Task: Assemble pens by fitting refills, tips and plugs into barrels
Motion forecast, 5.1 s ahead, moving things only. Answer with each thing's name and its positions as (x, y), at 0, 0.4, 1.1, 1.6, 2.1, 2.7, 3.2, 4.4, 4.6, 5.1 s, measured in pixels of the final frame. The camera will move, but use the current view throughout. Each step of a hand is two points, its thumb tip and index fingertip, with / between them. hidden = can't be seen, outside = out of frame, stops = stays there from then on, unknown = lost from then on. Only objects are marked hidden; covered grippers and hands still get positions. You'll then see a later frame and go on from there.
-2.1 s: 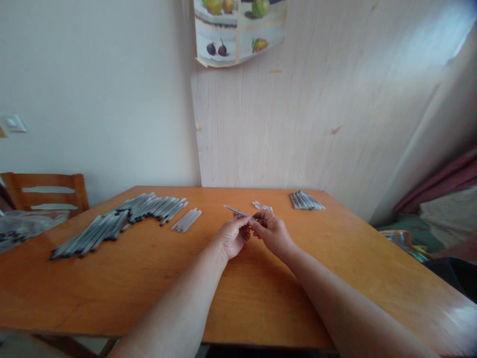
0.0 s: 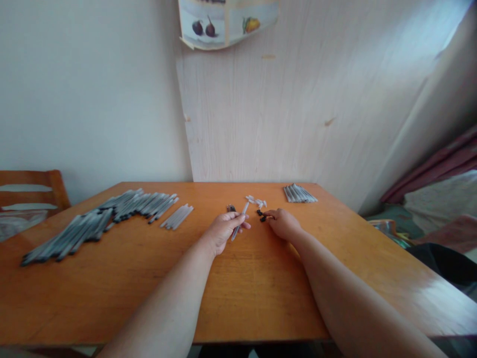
small black end plug: (265, 217) (270, 217) (263, 207) (261, 207) stops
left hand: (246, 216)/(248, 218) (247, 217)/(249, 219) (254, 224)/(255, 225) (255, 225)/(255, 227) stops
right hand: (270, 218)/(263, 215) (273, 217)/(270, 218) (267, 208)/(265, 206) (264, 212)/(263, 208) (263, 213)/(261, 210) (263, 210)/(262, 212) (262, 211)/(262, 215) (264, 207)/(262, 212) stops

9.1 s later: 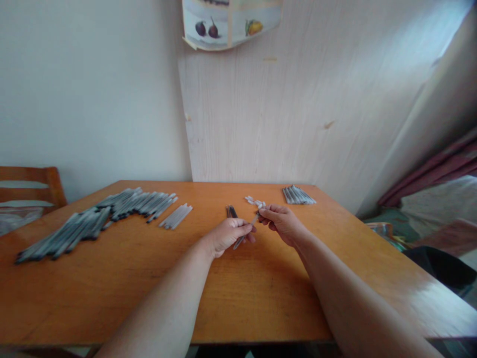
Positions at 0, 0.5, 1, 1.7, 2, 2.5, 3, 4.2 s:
translucent pen barrel: (245, 233) (246, 231) (247, 232) (248, 232) (248, 233) (241, 218) (224, 208) (224, 208)
small black end plug: (259, 211) (260, 210) (261, 211) (259, 212) (258, 212) (246, 198) (224, 190) (223, 190)
left hand: (254, 227)/(255, 232) (251, 222)/(255, 230) (253, 228)/(252, 233) (255, 230)/(251, 233) (255, 230)/(250, 233) (244, 216)/(243, 219) (228, 205)/(228, 208) (227, 205)/(228, 207)
right hand: (261, 211)/(261, 216) (263, 208)/(264, 214) (262, 209)/(265, 216) (261, 210)/(265, 216) (260, 209)/(264, 215) (278, 204)/(278, 207) (277, 210)/(274, 213) unknown

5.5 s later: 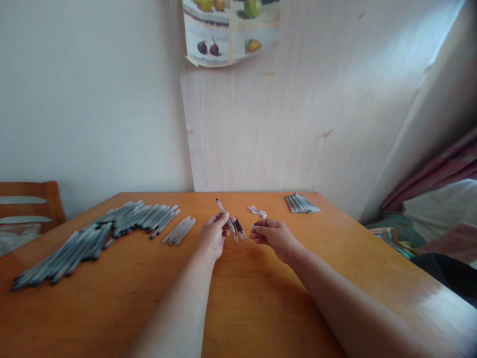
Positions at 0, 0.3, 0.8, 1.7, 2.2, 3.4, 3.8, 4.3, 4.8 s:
small black end plug: (217, 200) (210, 204) (209, 205) (214, 208) (214, 211) stops
clear conical pen tip: (255, 227) (249, 231) (245, 232) (246, 230) (248, 228) stops

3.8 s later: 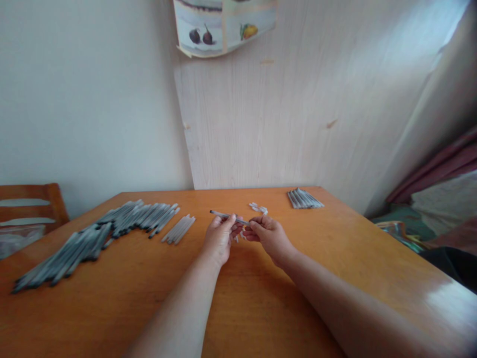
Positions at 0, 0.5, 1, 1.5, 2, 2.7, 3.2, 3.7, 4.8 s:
translucent pen barrel: (230, 218) (228, 217) (229, 218) (230, 219) (230, 218) (230, 218) (231, 217) (234, 217) (289, 199)
left hand: (236, 216)/(233, 217) (235, 216)/(231, 217) (235, 215)/(231, 217) (235, 216)/(232, 217) (233, 215)/(232, 217) (233, 217)/(232, 216) (232, 218)/(231, 214) (231, 216)/(229, 214) (223, 219)/(220, 217)
right hand: (249, 222)/(250, 225) (251, 223)/(252, 226) (250, 225)/(252, 227) (251, 225)/(253, 227) (252, 225)/(253, 227) (252, 224)/(252, 230) (253, 224)/(253, 231) (252, 224)/(254, 229) (293, 206)/(294, 210)

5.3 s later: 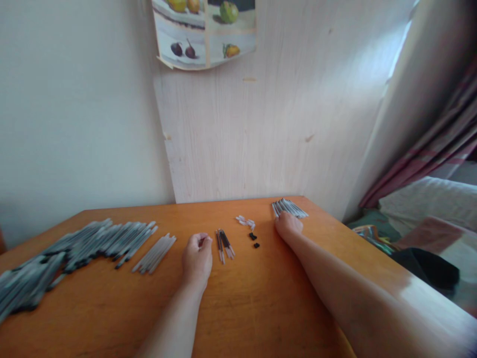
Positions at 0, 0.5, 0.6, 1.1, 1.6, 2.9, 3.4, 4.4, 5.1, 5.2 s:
translucent pen barrel: (163, 255) (163, 255) (163, 255) (163, 255) (163, 255) (163, 255) (165, 253) (203, 244) (215, 230) (214, 227)
left hand: (209, 237)/(207, 236) (211, 237)/(208, 236) (211, 238)/(208, 236) (211, 238)/(208, 236) (209, 238)/(207, 236) (186, 242)/(184, 238) (180, 254)/(182, 251) (202, 246)/(204, 245) (204, 233)/(195, 226) (205, 231)/(200, 231)
right hand: (279, 217)/(280, 220) (282, 217)/(283, 219) (284, 217)/(285, 219) (284, 219)/(280, 222) (286, 218)/(283, 220) (264, 216)/(261, 215) (259, 220)/(254, 220) (241, 227)/(236, 225) (231, 232)/(233, 237) (230, 231)/(233, 236)

